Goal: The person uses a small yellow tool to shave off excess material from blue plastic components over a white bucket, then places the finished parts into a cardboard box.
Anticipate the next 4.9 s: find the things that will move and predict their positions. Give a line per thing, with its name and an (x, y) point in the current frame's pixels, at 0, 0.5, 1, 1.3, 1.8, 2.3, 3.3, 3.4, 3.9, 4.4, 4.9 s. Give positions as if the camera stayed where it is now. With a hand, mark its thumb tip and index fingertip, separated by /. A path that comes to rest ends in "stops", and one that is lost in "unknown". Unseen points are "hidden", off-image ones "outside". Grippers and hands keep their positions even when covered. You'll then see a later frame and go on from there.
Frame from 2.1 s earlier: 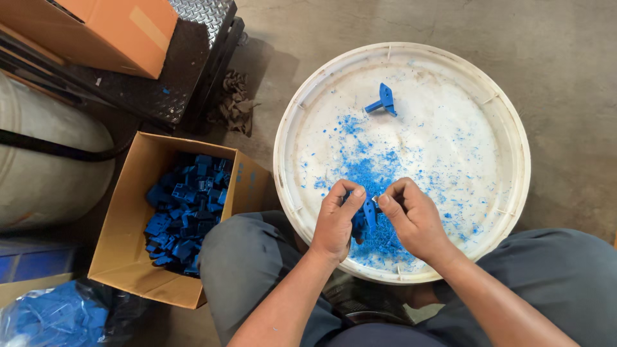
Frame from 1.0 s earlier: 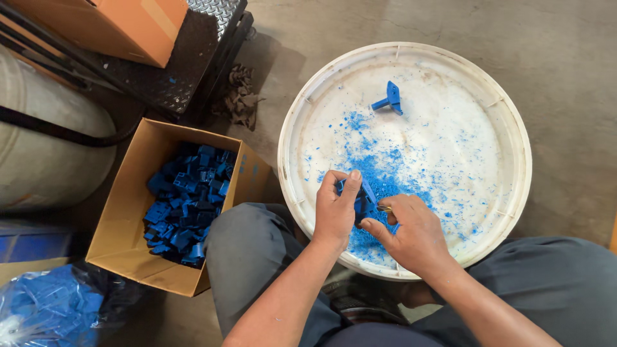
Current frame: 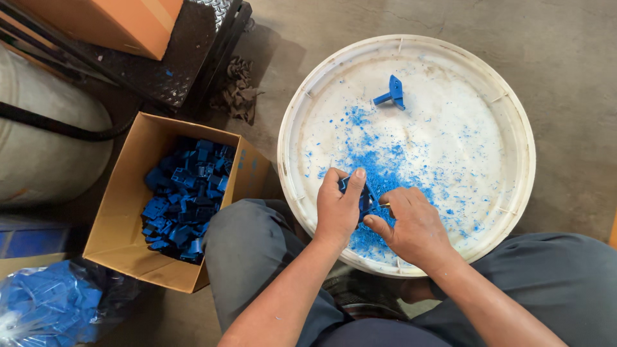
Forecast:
blue plastic component: (363, 199) (363, 199) (366, 201) (367, 207) (370, 207) (371, 200) (375, 207) (374, 206) (375, 209) (381, 214) (379, 214)
small yellow utility knife: (386, 205) (388, 205) (387, 209) (386, 215) (389, 215) (390, 220) (408, 215) (408, 216) (404, 216) (399, 208) (397, 207)
left hand: (360, 172)/(353, 186) (357, 173)/(353, 188) (364, 176)/(357, 190) (368, 179)/(360, 192) (368, 176)/(363, 188) (365, 171)/(363, 182) (372, 182)/(384, 194) (371, 180)/(385, 194) (373, 182)/(383, 195) (383, 190)/(384, 200) (382, 190)/(381, 201)
right hand: (366, 221)/(383, 204) (363, 227)/(384, 206) (361, 230)/(382, 208) (361, 234)/(389, 222) (363, 235)/(387, 216) (364, 229)/(392, 225) (384, 217)/(389, 206) (384, 217)/(390, 209) (374, 237)/(391, 209) stops

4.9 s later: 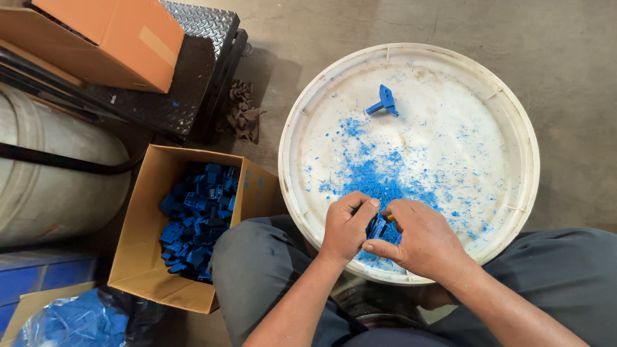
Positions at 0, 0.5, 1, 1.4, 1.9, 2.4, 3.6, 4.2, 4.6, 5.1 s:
blue plastic component: (374, 226) (374, 226) (375, 226) (370, 222) (375, 217) (364, 220) stops
small yellow utility knife: (389, 218) (387, 217) (387, 217) (397, 210) (394, 214) (388, 216) (381, 234) (378, 223) (380, 233) (381, 232)
left hand: (374, 202)/(375, 212) (373, 203)/(374, 211) (372, 202)/(372, 210) (364, 194)/(364, 202) (374, 200)/(368, 198) (353, 199)/(357, 195) stops
right hand: (365, 250)/(387, 220) (363, 249)/(386, 220) (367, 248)/(388, 221) (382, 216)/(383, 209) (383, 213)/(389, 214) (364, 250)/(378, 211) (357, 246)/(386, 238) (356, 246)/(380, 227) (356, 245)/(387, 239) (354, 246)/(385, 237)

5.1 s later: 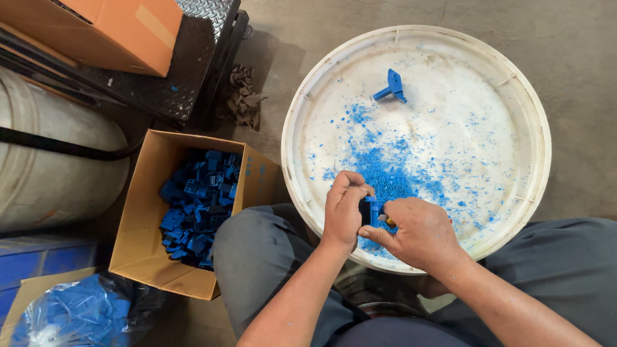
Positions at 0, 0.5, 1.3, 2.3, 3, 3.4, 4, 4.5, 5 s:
blue plastic component: (369, 211) (369, 211) (374, 204) (375, 207) (376, 207) (373, 206) (369, 200) (377, 186) (374, 186)
small yellow utility knife: (389, 221) (390, 223) (403, 200) (395, 201) (393, 204) (388, 210) (397, 211) (402, 204) (393, 209)
left hand: (361, 190)/(363, 183) (361, 190)/(362, 183) (366, 180)/(375, 189) (367, 179)/(373, 193) (370, 181)/(373, 196) (367, 181)/(369, 200) (364, 178)/(367, 184) (376, 196)/(374, 194) (376, 190)/(373, 192)
right hand: (362, 235)/(394, 226) (361, 234)/(393, 227) (385, 202)/(394, 198) (369, 234)/(394, 204) (368, 232)/(396, 209) (365, 233)/(391, 216) (374, 220)/(399, 222) (379, 213)/(405, 216) (374, 214)/(402, 224)

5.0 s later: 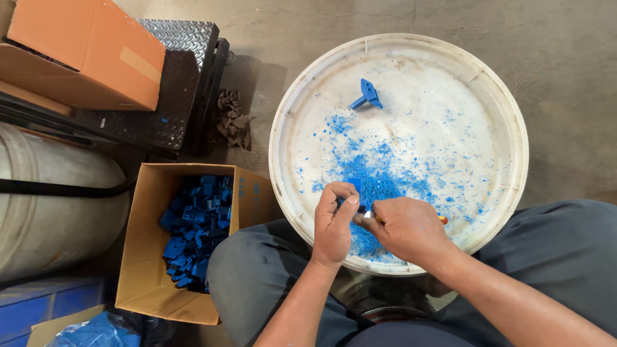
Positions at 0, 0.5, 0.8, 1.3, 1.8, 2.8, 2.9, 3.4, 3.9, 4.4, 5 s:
blue plastic component: (353, 195) (339, 217) (339, 217) (339, 218) (341, 219) (347, 213) (349, 213) (352, 217) (350, 217) (349, 216) (345, 216)
small yellow utility knife: (375, 215) (355, 228) (355, 226) (355, 228) (357, 227) (374, 208) (375, 208) (373, 214) (369, 218) (367, 221) (363, 226)
left hand: (355, 199)/(352, 201) (330, 187)/(336, 202) (332, 187)/(336, 205) (331, 187)/(336, 205) (332, 187)/(336, 207) (341, 185)/(345, 196) (344, 186)/(347, 198) (352, 189)/(353, 202) (350, 190)/(349, 205) (347, 189)/(347, 203) (341, 187)/(343, 203)
right hand: (357, 221)/(386, 228) (357, 226)/(355, 224) (352, 230)/(353, 224) (351, 231)/(352, 225) (352, 233)/(351, 219) (357, 230)/(365, 204) (353, 242)/(369, 209) (351, 252)/(368, 212) (351, 245)/(371, 220) (347, 245)/(370, 224) (344, 245)/(367, 230)

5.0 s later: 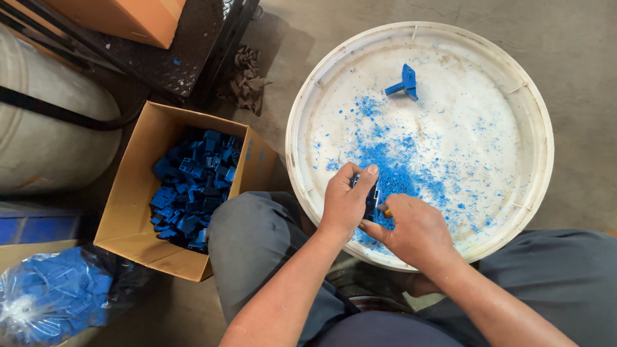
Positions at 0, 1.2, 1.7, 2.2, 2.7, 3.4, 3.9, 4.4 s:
small yellow utility knife: (387, 212) (388, 218) (394, 206) (394, 214) (393, 202) (393, 203) (390, 210) (402, 208)
left hand: (374, 167)/(371, 184) (365, 166)/(363, 184) (355, 160)/(360, 178) (361, 161)/(364, 178) (369, 164)/(364, 175) (370, 163)/(363, 175) (377, 170)/(367, 180) (374, 166)/(368, 175)
right hand: (363, 227)/(389, 217) (363, 226)/(395, 226) (370, 212)/(396, 219) (373, 209)/(394, 224) (368, 220)/(388, 202) (369, 218)/(390, 203) (366, 224)/(397, 222) (374, 224)/(398, 216)

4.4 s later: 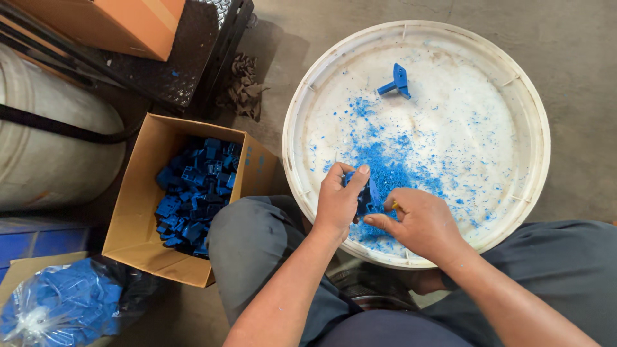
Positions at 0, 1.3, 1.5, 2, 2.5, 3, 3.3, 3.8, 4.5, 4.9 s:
blue plastic component: (362, 196) (367, 196) (363, 189) (384, 196) (378, 186) (371, 192) (387, 198) (394, 206) stops
small yellow utility knife: (394, 206) (384, 224) (401, 207) (403, 198) (408, 199) (403, 214) (401, 212) (398, 227) (396, 231) (405, 219)
left hand: (365, 166)/(360, 176) (347, 165)/(355, 176) (341, 165)/(357, 172) (378, 181)/(372, 170) (360, 165)/(370, 176) (363, 171)/(362, 177) (378, 177)/(377, 183) (386, 183)/(383, 191) stops
right hand: (368, 223)/(392, 215) (363, 230)/(391, 236) (390, 218)/(404, 210) (388, 203)/(397, 214) (396, 209)/(394, 196) (400, 224)/(400, 236) (402, 224)/(408, 223) (399, 233)/(396, 235) (403, 242)/(399, 239) (412, 238)/(402, 222)

